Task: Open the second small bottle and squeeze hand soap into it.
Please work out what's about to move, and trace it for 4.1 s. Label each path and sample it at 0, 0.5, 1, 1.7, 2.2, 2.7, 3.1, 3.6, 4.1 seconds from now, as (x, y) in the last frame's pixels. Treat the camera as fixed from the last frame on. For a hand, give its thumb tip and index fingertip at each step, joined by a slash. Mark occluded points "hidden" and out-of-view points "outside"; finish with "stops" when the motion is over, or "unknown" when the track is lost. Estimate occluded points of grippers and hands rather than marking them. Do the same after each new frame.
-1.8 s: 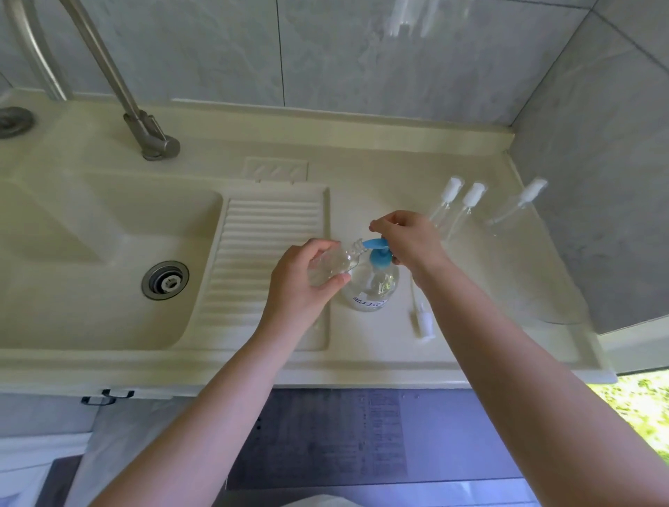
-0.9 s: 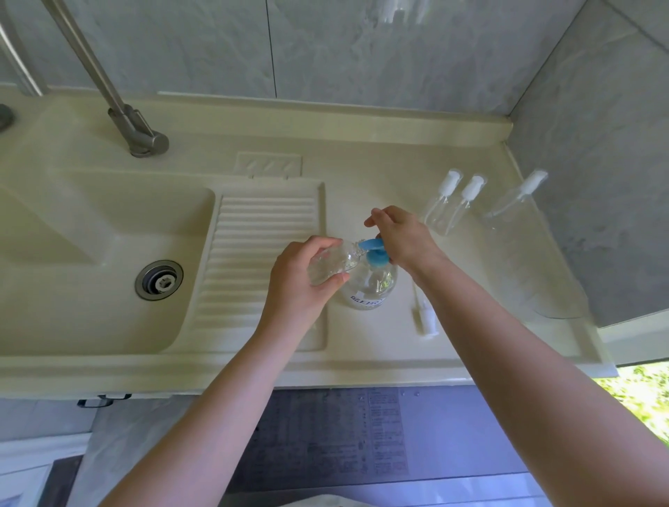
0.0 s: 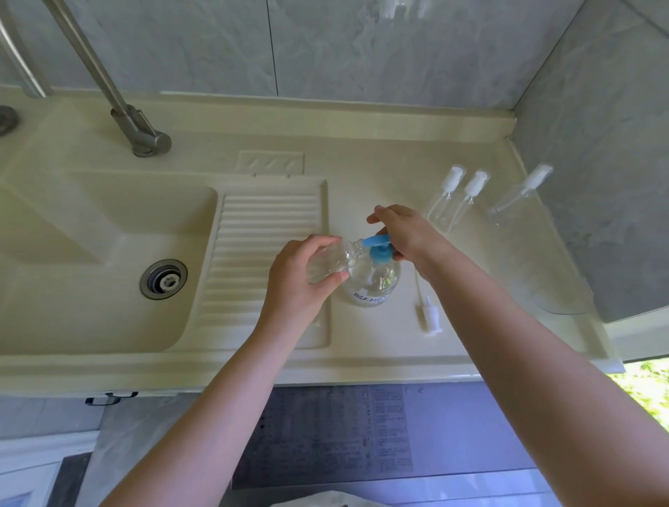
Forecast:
right hand: (379, 208)/(367, 221) (387, 208)/(371, 214) (386, 206)/(371, 213) (384, 199)/(375, 214) (389, 206)/(376, 219) (387, 202)/(375, 220) (379, 202)/(369, 229) (392, 222)/(371, 234) (385, 206)/(375, 238)

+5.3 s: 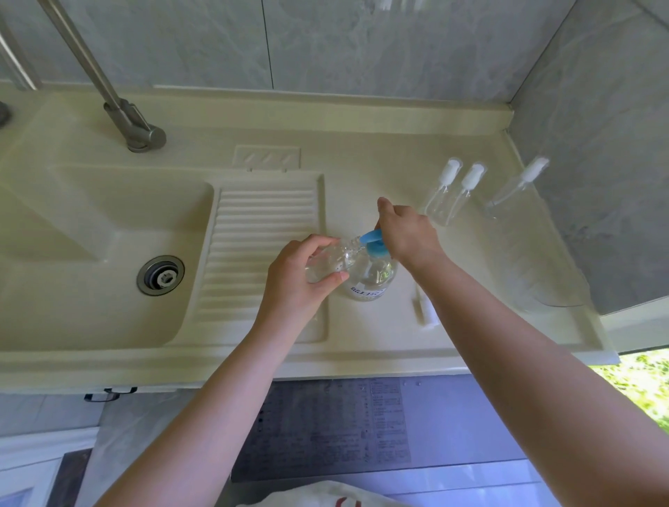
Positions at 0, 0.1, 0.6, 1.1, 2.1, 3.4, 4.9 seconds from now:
small clear plastic bottle: (331, 258) (332, 259) (332, 261) (332, 260) (334, 259) (328, 238) (329, 235)
left hand: (345, 276)/(338, 246) (345, 276)/(338, 247) (344, 278)/(338, 249) (346, 277)/(339, 248) (348, 276)/(340, 249) (337, 258)/(337, 224) (342, 259)/(342, 225)

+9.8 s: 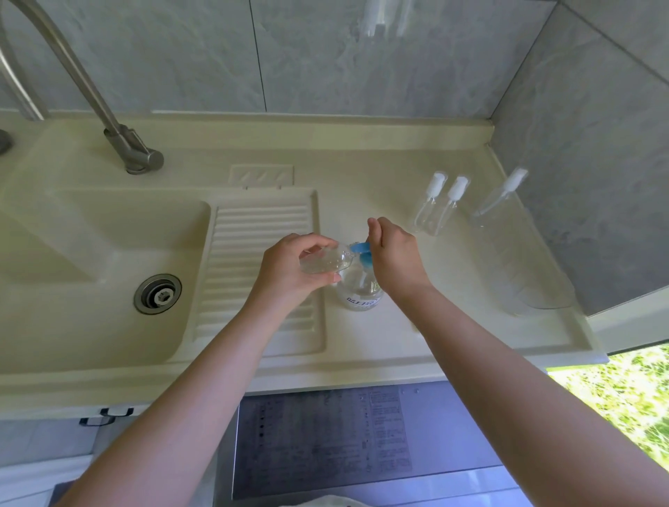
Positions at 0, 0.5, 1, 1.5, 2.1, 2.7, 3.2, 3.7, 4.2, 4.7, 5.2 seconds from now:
right hand: (373, 218)/(371, 241) (375, 217)/(375, 243) (375, 214)/(372, 237) (377, 216)/(376, 244) (375, 216)/(374, 242) (371, 214)/(370, 243) (370, 211)/(367, 243) (370, 214)/(368, 243) (374, 217)/(368, 239) (373, 217)/(370, 238) (372, 233)/(365, 245)

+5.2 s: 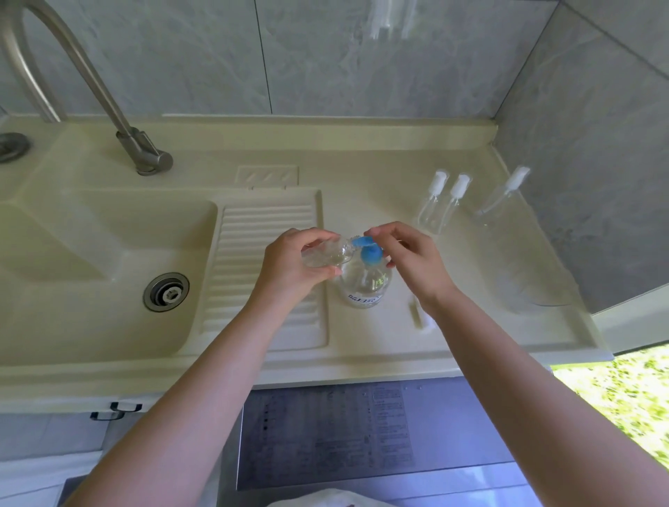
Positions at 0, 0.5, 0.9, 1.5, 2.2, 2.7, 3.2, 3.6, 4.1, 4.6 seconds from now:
right hand: (374, 230)/(367, 241) (369, 236)/(371, 241) (372, 208)/(371, 238) (376, 211)/(369, 239) (372, 206)/(373, 239) (369, 206)/(376, 238) (374, 210)/(379, 235) (378, 207)/(378, 236) (375, 210)/(379, 237) (373, 209)/(376, 232)

